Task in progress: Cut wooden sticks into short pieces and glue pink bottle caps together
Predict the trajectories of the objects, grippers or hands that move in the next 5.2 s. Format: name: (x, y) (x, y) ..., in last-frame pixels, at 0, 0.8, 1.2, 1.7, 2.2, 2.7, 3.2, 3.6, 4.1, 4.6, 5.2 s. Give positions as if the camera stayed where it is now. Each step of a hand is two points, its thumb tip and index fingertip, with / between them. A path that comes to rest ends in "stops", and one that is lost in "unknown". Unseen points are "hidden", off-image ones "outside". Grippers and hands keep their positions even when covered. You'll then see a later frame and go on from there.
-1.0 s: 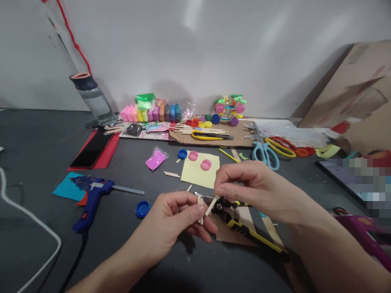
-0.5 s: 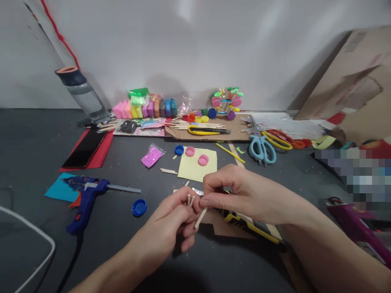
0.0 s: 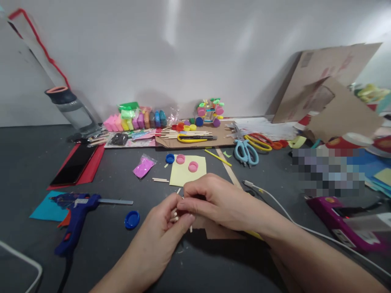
yellow and black snips: (249, 232) (220, 211) (207, 212) (209, 211) (210, 212) (213, 213) (214, 213) (213, 213) (213, 215) (213, 214) (213, 211)
bunch of short wooden sticks: (181, 217) (167, 197) (155, 194) (158, 195) (159, 196) (160, 197) stops
left hand: (195, 212)/(191, 221) (176, 191)/(170, 202) (167, 189)/(165, 198) (173, 190)/(167, 201) (178, 196)/(166, 210) (175, 194)/(165, 209) (177, 200)/(163, 215) (172, 193)/(163, 209) (172, 194)/(163, 212) (172, 192)/(161, 212) (170, 192)/(163, 211)
right hand: (174, 203)/(197, 214) (236, 219)/(224, 196) (218, 218)/(204, 189) (218, 219)/(206, 191) (215, 217)/(205, 196) (212, 218)/(207, 194) (215, 217)/(209, 200) (211, 218)/(207, 198) (218, 217)/(210, 205) (213, 218)/(208, 201) (211, 214)/(208, 199)

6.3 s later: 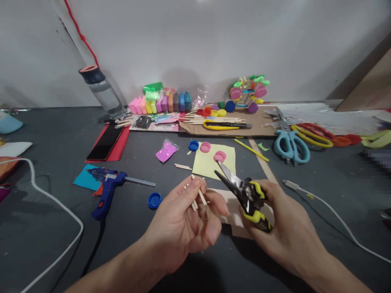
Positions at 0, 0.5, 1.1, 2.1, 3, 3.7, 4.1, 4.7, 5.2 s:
yellow and black snips: (252, 200) (253, 191) (260, 191) stops
bunch of short wooden sticks: (197, 195) (197, 189) (201, 189) (215, 199) (231, 213) (238, 220) (240, 227) (242, 228) (243, 232)
left hand: (198, 176)/(206, 193) (196, 177)/(207, 181) (212, 182)/(229, 180) (224, 196)/(227, 210) (238, 231)/(237, 236) (243, 244)/(241, 258) (248, 245)/(248, 259) (253, 248)/(251, 259) (254, 251)/(253, 265)
right hand: (248, 204)/(247, 190) (248, 201)/(261, 194) (200, 200)/(199, 212) (219, 204)/(227, 217) (225, 202)/(233, 209) (232, 213)/(243, 214) (231, 220)/(243, 217) (233, 216)/(241, 216) (235, 227)/(242, 220)

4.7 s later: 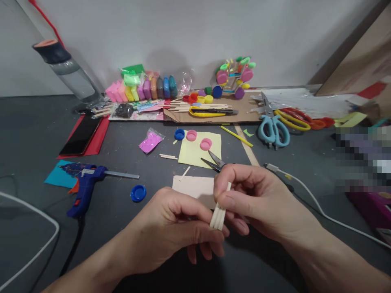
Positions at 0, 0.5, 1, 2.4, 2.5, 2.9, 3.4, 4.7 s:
bunch of short wooden sticks: (220, 212) (220, 217) (226, 222) (214, 197) (215, 198) (217, 199) (217, 197) (207, 185)
left hand: (230, 231)/(229, 241) (231, 234)/(230, 246) (233, 243)/(237, 253) (219, 206)/(219, 232) (214, 202)/(222, 227) (221, 211)/(227, 232) (216, 209)/(219, 239) (209, 191)/(212, 212)
right hand: (210, 202)/(219, 201) (211, 213)/(220, 205) (219, 218)/(229, 209) (207, 194)/(217, 214) (207, 192)/(220, 212) (209, 187)/(222, 207) (210, 185)/(223, 205) (239, 165)/(234, 156)

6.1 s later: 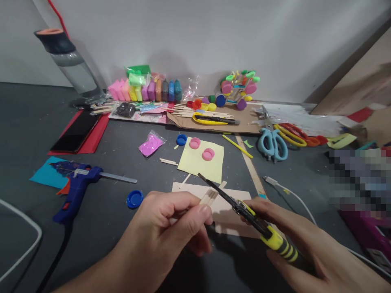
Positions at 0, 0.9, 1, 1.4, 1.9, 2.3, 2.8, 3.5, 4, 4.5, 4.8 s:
yellow and black snips: (252, 217) (251, 219) (251, 220) (250, 220) (245, 219) (253, 219) (249, 216) (244, 214) stops
bunch of short wooden sticks: (209, 199) (207, 197) (207, 197) (207, 198) (208, 199) (199, 186) (202, 201) (202, 194) stops
left hand: (207, 205)/(206, 247) (207, 202)/(204, 246) (207, 203)/(204, 247) (208, 205)/(205, 247) (208, 205)/(205, 248) (202, 189)/(212, 203) (203, 190)/(206, 195) (204, 194)/(201, 213) (205, 195)/(198, 215) (203, 194)/(198, 219) (206, 193)/(206, 216)
right hand: (269, 246)/(254, 202) (262, 242)/(247, 201) (263, 244)/(247, 201) (260, 241)/(243, 201) (258, 241)/(239, 205) (263, 240)/(247, 204) (259, 232)/(238, 202) (252, 231)/(234, 199) (252, 232)/(236, 201) (247, 234)/(232, 201) (246, 234)/(232, 198)

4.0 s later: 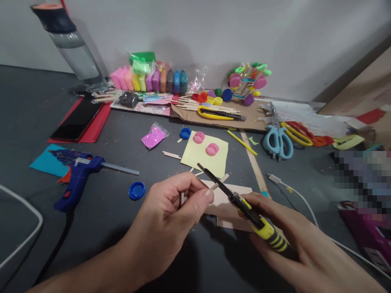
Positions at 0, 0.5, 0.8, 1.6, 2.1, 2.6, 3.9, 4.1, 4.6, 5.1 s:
yellow and black snips: (248, 211) (246, 211) (248, 211) (244, 211) (245, 211) (243, 210) (249, 191) (256, 185) stops
bunch of short wooden sticks: (210, 190) (210, 190) (211, 191) (209, 191) (210, 191) (208, 189) (219, 199) (214, 195) (204, 186) (201, 183)
left hand: (212, 189)/(205, 209) (211, 188)/(205, 213) (213, 187)/(214, 211) (212, 190)/(208, 213) (212, 190)/(208, 212) (211, 190)/(203, 213) (210, 201)/(216, 214) (208, 197)/(212, 208) (199, 188)/(195, 203) (197, 186)/(195, 200)
right hand: (256, 228)/(241, 197) (250, 229)/(236, 196) (249, 229)/(237, 194) (248, 232)/(234, 197) (246, 233)/(236, 197) (252, 231)/(235, 199) (254, 198)/(245, 182) (232, 199)/(219, 197) (219, 190)/(215, 200) (215, 190)/(213, 197)

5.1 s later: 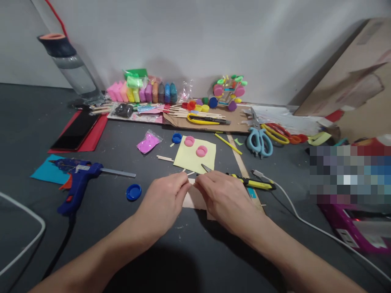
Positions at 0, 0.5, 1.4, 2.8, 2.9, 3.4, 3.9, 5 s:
yellow and black snips: (238, 180) (234, 190) (232, 209) (224, 209) stops
left hand: (187, 184)/(185, 196) (196, 173)/(195, 190) (194, 185)/(191, 202) (191, 187)/(190, 202) (191, 186)/(190, 204) (192, 184)/(188, 205) (191, 186)/(185, 209) (191, 181)/(191, 204)
right hand: (204, 187)/(202, 193) (238, 204)/(240, 178) (245, 231)/(227, 195) (229, 222)/(215, 198) (227, 223)/(214, 197) (224, 223)/(214, 196) (232, 225)/(215, 196) (220, 226)/(212, 190)

